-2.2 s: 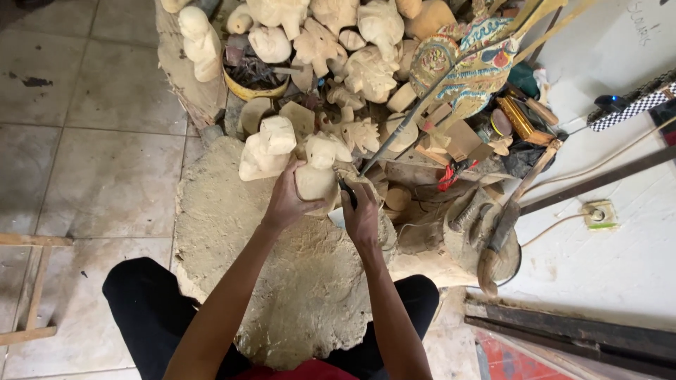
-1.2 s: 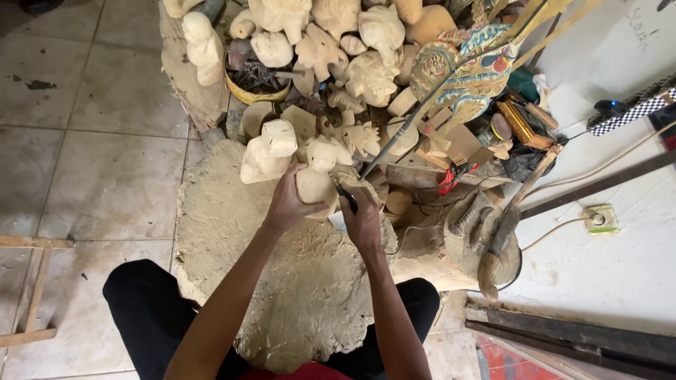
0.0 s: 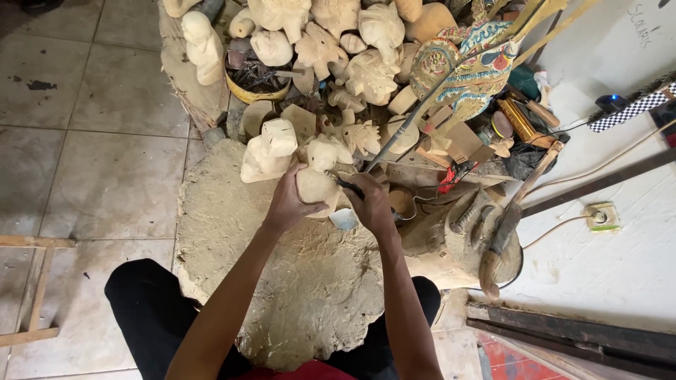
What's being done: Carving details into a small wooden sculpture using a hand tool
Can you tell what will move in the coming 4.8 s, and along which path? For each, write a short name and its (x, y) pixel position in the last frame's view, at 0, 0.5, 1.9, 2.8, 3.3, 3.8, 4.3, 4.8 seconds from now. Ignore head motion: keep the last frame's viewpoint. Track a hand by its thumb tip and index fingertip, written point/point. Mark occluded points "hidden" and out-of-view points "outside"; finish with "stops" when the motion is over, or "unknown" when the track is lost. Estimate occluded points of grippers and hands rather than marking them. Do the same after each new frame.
black rotary carving tool: (350, 187) (350, 189) (346, 191) (345, 199) (343, 199) (342, 198) (337, 195) (338, 194)
left hand: (328, 211)/(305, 164) (329, 211)/(305, 164) (329, 208)/(305, 161) (328, 210)/(307, 166) (314, 206)/(306, 159) (322, 207)/(312, 159) stops
right hand: (343, 184)/(343, 176) (341, 186)/(342, 178) (336, 190)/(336, 181) (342, 200)/(342, 187) (339, 202)/(339, 189) (341, 200)/(340, 191) (336, 197)/(334, 190) (336, 194)/(332, 192)

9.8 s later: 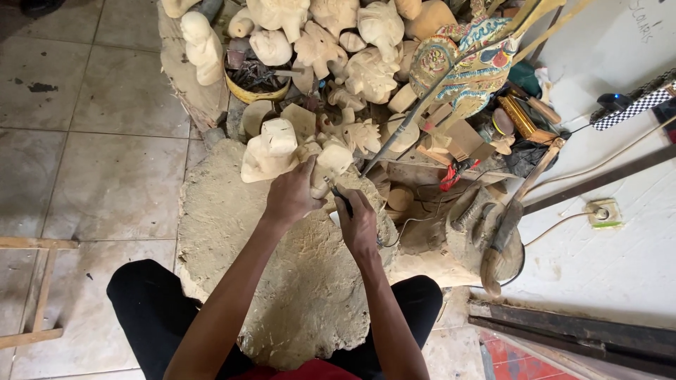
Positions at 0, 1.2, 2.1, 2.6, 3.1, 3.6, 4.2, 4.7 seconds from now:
right hand: (334, 197)/(335, 195) (340, 199)/(343, 195) (336, 202)/(338, 196) (336, 199)/(340, 195) (337, 197)/(342, 195) (342, 194)/(345, 189) stops

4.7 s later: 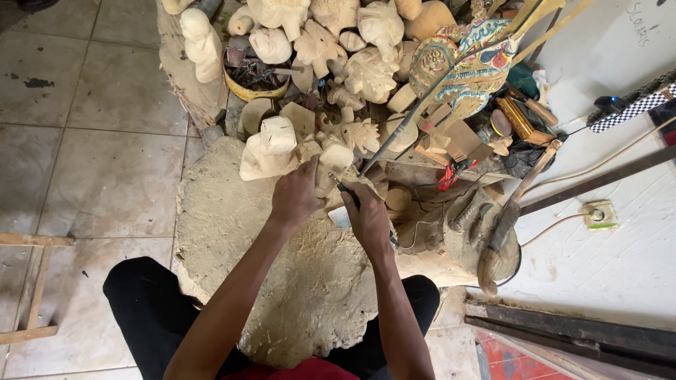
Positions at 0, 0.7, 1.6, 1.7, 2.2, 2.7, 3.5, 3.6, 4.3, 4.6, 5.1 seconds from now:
right hand: (342, 192)/(344, 186) (340, 193)/(342, 187) (338, 196)/(340, 191) (337, 196)/(339, 191) (341, 192)/(343, 186) (341, 191)/(343, 183) (336, 194)/(332, 194) (335, 194)/(332, 194) (334, 195)/(330, 195) (331, 198)/(329, 196) (338, 196)/(340, 184)

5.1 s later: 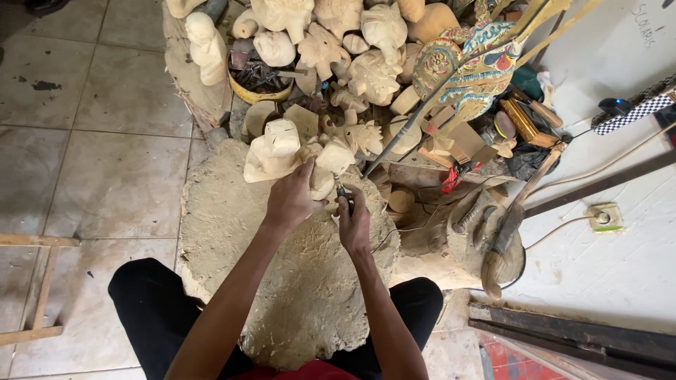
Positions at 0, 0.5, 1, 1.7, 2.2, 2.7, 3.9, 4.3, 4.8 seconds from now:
right hand: (342, 198)/(344, 187) (338, 198)/(334, 198) (337, 198)/(335, 201) (337, 199)/(336, 195) (340, 199)/(339, 192) (338, 200)/(337, 198) stops

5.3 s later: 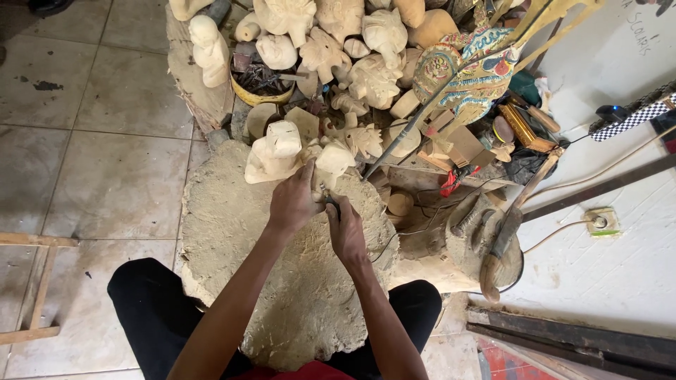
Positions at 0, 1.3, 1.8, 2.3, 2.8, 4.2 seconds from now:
small pale wooden figurine: (327, 170) (326, 170) (327, 170) (323, 177) (320, 186) (327, 188)
black rotary carving tool: (332, 203) (335, 206) (340, 201) (339, 199) (341, 202) (351, 205)
left hand: (324, 205)/(312, 161) (324, 203)/(311, 159) (325, 205)/(313, 160) (327, 219)/(316, 163) (339, 183)/(321, 147) (340, 172)/(326, 154)
right hand: (328, 207)/(328, 205) (325, 205)/(328, 204) (334, 205)/(336, 198) (334, 200)/(331, 189) (339, 204)/(336, 195) (350, 205)/(347, 201)

